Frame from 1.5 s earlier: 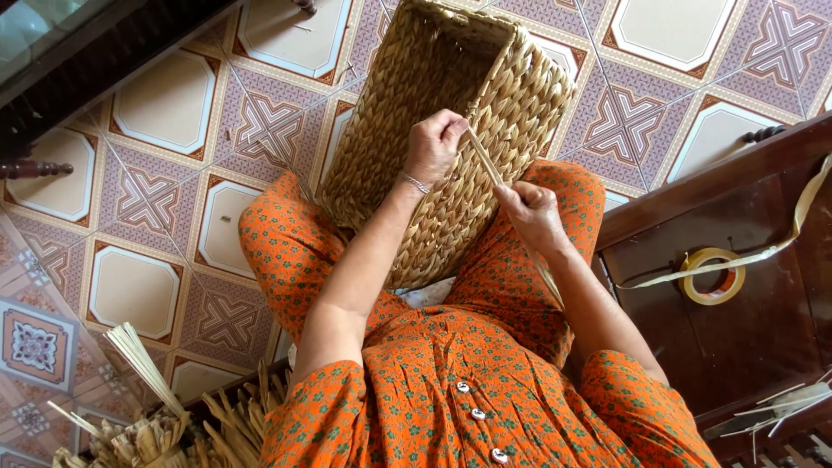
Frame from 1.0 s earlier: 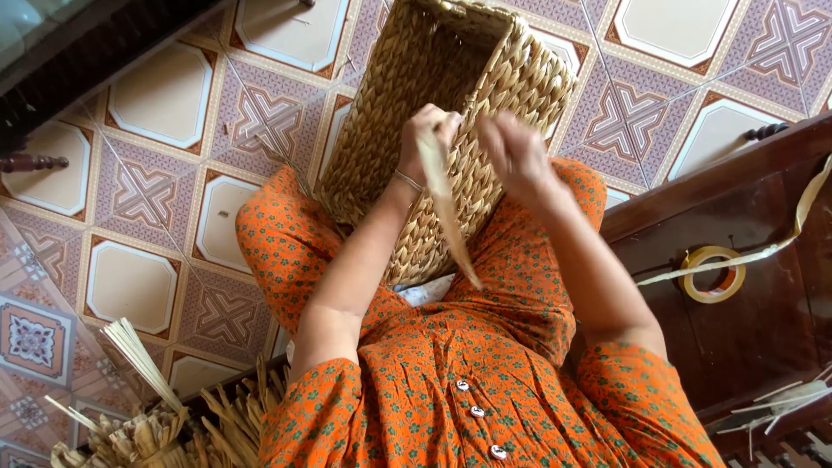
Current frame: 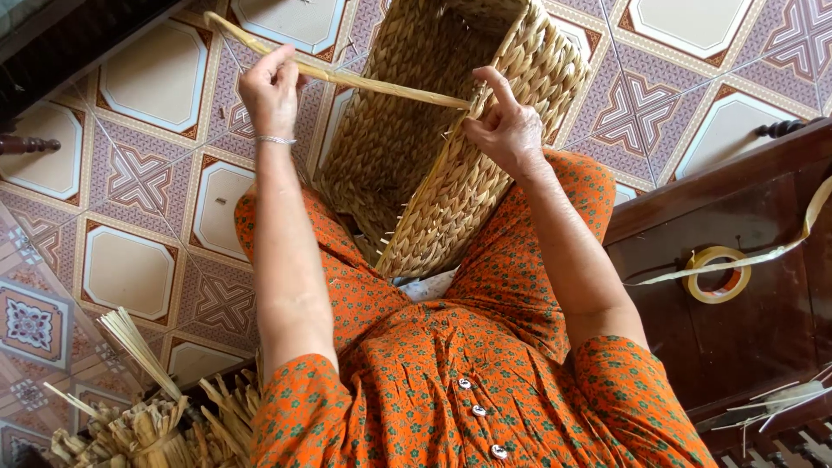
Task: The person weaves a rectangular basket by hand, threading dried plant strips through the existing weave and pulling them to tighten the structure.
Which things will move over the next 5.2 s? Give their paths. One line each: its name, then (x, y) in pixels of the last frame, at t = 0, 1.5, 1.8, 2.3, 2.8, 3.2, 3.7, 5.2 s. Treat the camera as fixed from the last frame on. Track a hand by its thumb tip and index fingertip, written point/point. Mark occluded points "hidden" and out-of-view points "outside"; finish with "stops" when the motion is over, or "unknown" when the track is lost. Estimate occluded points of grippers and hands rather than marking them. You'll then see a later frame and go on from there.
dried plant strip: (331, 77) (397, 59) (435, 65) (521, 209) (510, 206) (498, 201) (437, 194) (390, 81)
left hand: (292, 61)/(261, 32) (461, 114)/(455, 103) (462, 113)/(461, 108) (465, 125)/(460, 104) (463, 120)/(455, 123) (462, 119)/(454, 128) (455, 113)/(454, 119) (413, 100)/(416, 97)
right hand: (474, 125)/(480, 72) (473, 120)/(478, 119) (487, 148)/(495, 155) (576, 294)/(587, 296) (486, 161)/(494, 165) (481, 175)/(495, 188) (482, 135)/(477, 140) (473, 126)/(475, 78)

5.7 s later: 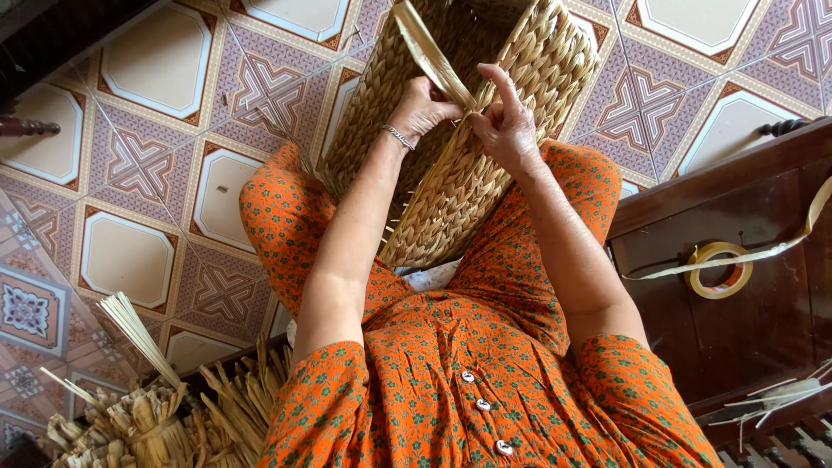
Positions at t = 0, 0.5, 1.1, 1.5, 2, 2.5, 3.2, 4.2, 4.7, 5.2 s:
dried plant strip: (424, 49) (423, 57) (499, 181) (514, 194) (491, 170) (494, 159) (497, 146) (455, 193) (378, 97) (356, 74)
left hand: (466, 111)/(456, 90) (461, 108)/(459, 97) (460, 110)/(463, 99) (466, 101)/(462, 98) (465, 109)/(464, 104) (482, 275)/(534, 277) (426, 437)/(486, 454) (455, 108)/(452, 102) (355, 83)/(360, 91) (314, 78)/(307, 52)
right hand: (478, 118)/(486, 67) (473, 114)/(480, 113) (541, 252)/(548, 259) (509, 187)/(519, 174) (481, 165)/(494, 176) (489, 166)/(501, 171) (498, 163)/(505, 172) (467, 140)/(467, 149) (472, 123)/(474, 88) (471, 124)/(472, 88)

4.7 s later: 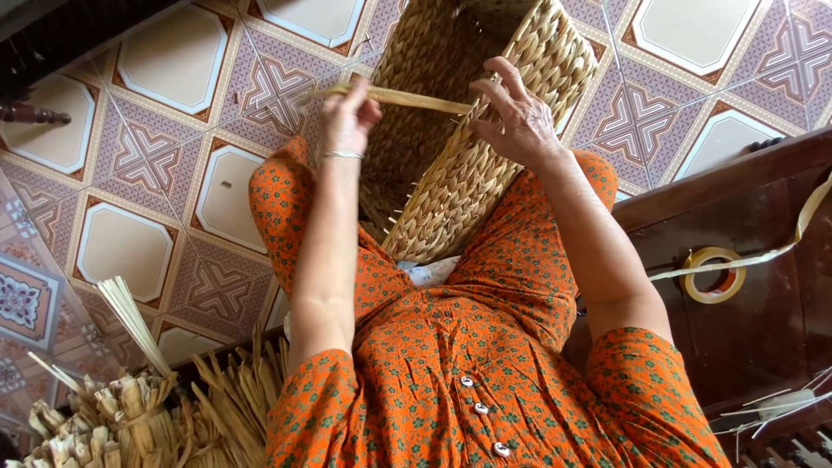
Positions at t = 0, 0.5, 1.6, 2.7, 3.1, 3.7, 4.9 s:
dried plant strip: (383, 95) (361, 70) (440, 66) (485, 164) (501, 200) (496, 204) (493, 194)
left hand: (361, 80)/(365, 88) (320, 74)/(313, 47) (465, 114)/(460, 95) (462, 118)/(464, 91) (464, 124)/(465, 120) (461, 125)/(460, 118) (464, 115)/(464, 104)
right hand: (477, 122)/(479, 87) (476, 123)/(478, 88) (480, 114)/(493, 91) (510, 214)/(528, 224) (532, 268)/(538, 266) (478, 170)/(491, 182) (483, 180)/(486, 199)

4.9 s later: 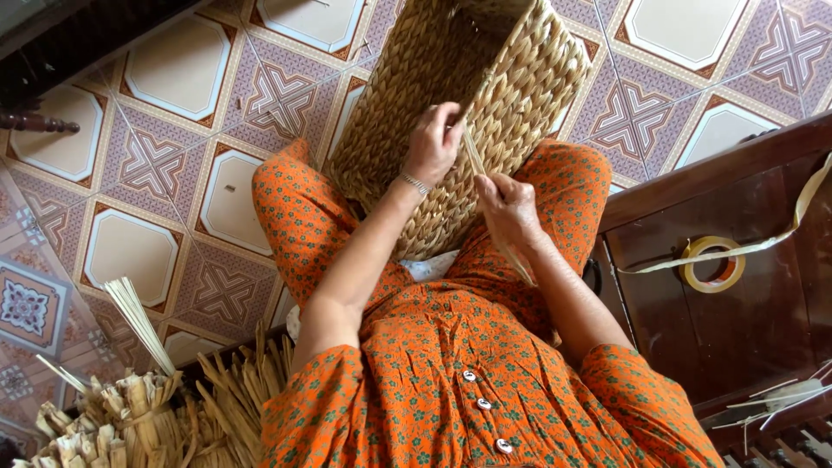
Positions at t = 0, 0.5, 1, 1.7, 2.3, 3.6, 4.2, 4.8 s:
dried plant strip: (489, 195) (429, 134) (371, 103) (417, 97) (432, 90) (483, 201) (468, 207) (424, 180)
left hand: (459, 118)/(459, 107) (428, 115)/(434, 115) (348, 89)/(300, 72) (410, 107)/(423, 111) (449, 132)/(443, 116) (448, 138)/(448, 137) (449, 134)/(442, 140) (440, 131)/(448, 144)
right hand: (479, 181)/(482, 200) (473, 120)/(471, 95) (459, 134)/(472, 81) (467, 135)/(491, 101) (462, 135)/(464, 131) (500, 229)/(507, 222) (459, 183)/(467, 197) (468, 142)/(465, 125)

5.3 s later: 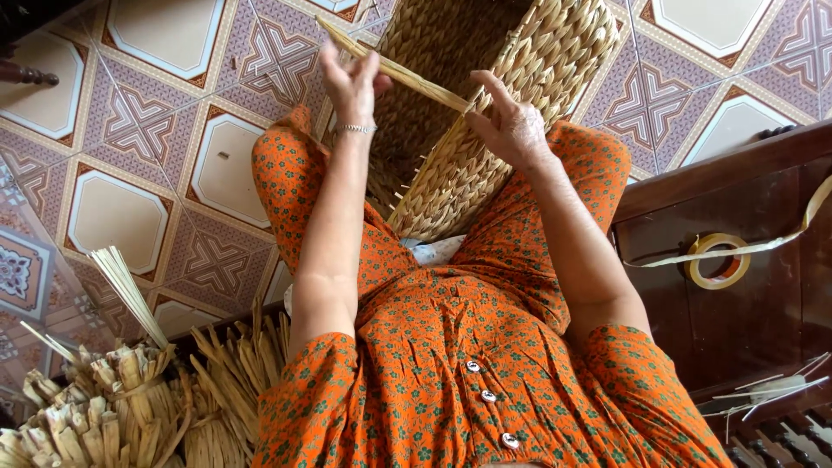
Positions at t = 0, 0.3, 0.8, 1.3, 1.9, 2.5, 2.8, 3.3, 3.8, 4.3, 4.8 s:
dried plant strip: (393, 69) (391, 58) (419, 74) (443, 76) (444, 86) (463, 110) (465, 91) (466, 85) (488, 161) (489, 168) (399, 120)
left hand: (373, 50)/(338, 30) (374, 64)/(370, 26) (417, 79)/(426, 80) (462, 109)/(456, 87) (462, 106)/(462, 95) (453, 99)/(457, 92) (462, 126)/(458, 106) (465, 114)/(462, 110) (465, 111)/(472, 84) (469, 116)/(473, 92) (442, 103)/(443, 107)
right hand: (473, 115)/(479, 73) (468, 120)/(484, 63) (477, 112)/(483, 67) (476, 118)/(481, 73) (483, 116)/(484, 114) (498, 144)/(503, 151) (494, 129)/(496, 139) (483, 120)/(484, 138) (504, 226)/(511, 245) (498, 234)/(503, 245) (479, 97)/(476, 89)

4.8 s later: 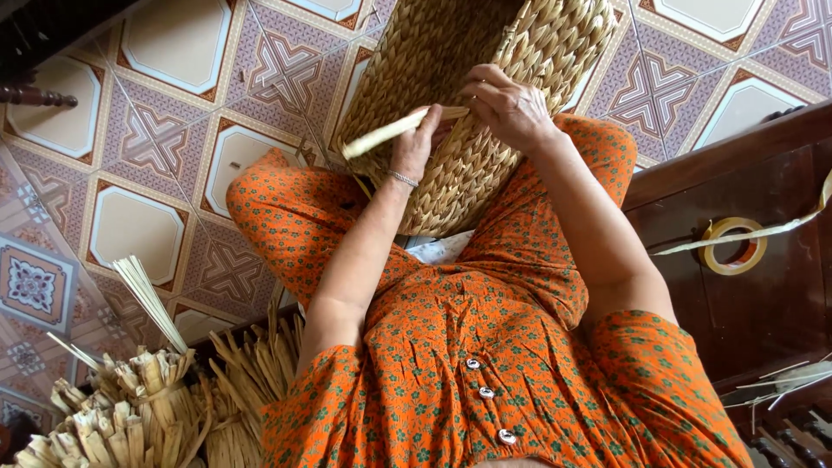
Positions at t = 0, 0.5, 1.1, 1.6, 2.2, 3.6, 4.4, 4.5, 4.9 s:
dried plant strip: (397, 127) (391, 93) (407, 81) (437, 85) (440, 89) (484, 157) (461, 149) (453, 157) (407, 99)
left hand: (437, 107)/(440, 111) (380, 79)/(323, 57) (397, 80)/(404, 86) (455, 114)/(452, 98) (453, 112)/(454, 105) (462, 106)/(461, 104) (463, 130)/(461, 109) (457, 115)/(455, 103) (402, 83)/(389, 75)
right hand: (473, 100)/(469, 92) (469, 110)/(471, 75) (478, 117)/(492, 74) (475, 116)/(488, 109) (469, 117)/(474, 109) (474, 150)/(485, 160) (459, 162)/(466, 177) (464, 136)/(463, 144) (463, 123)/(468, 80)

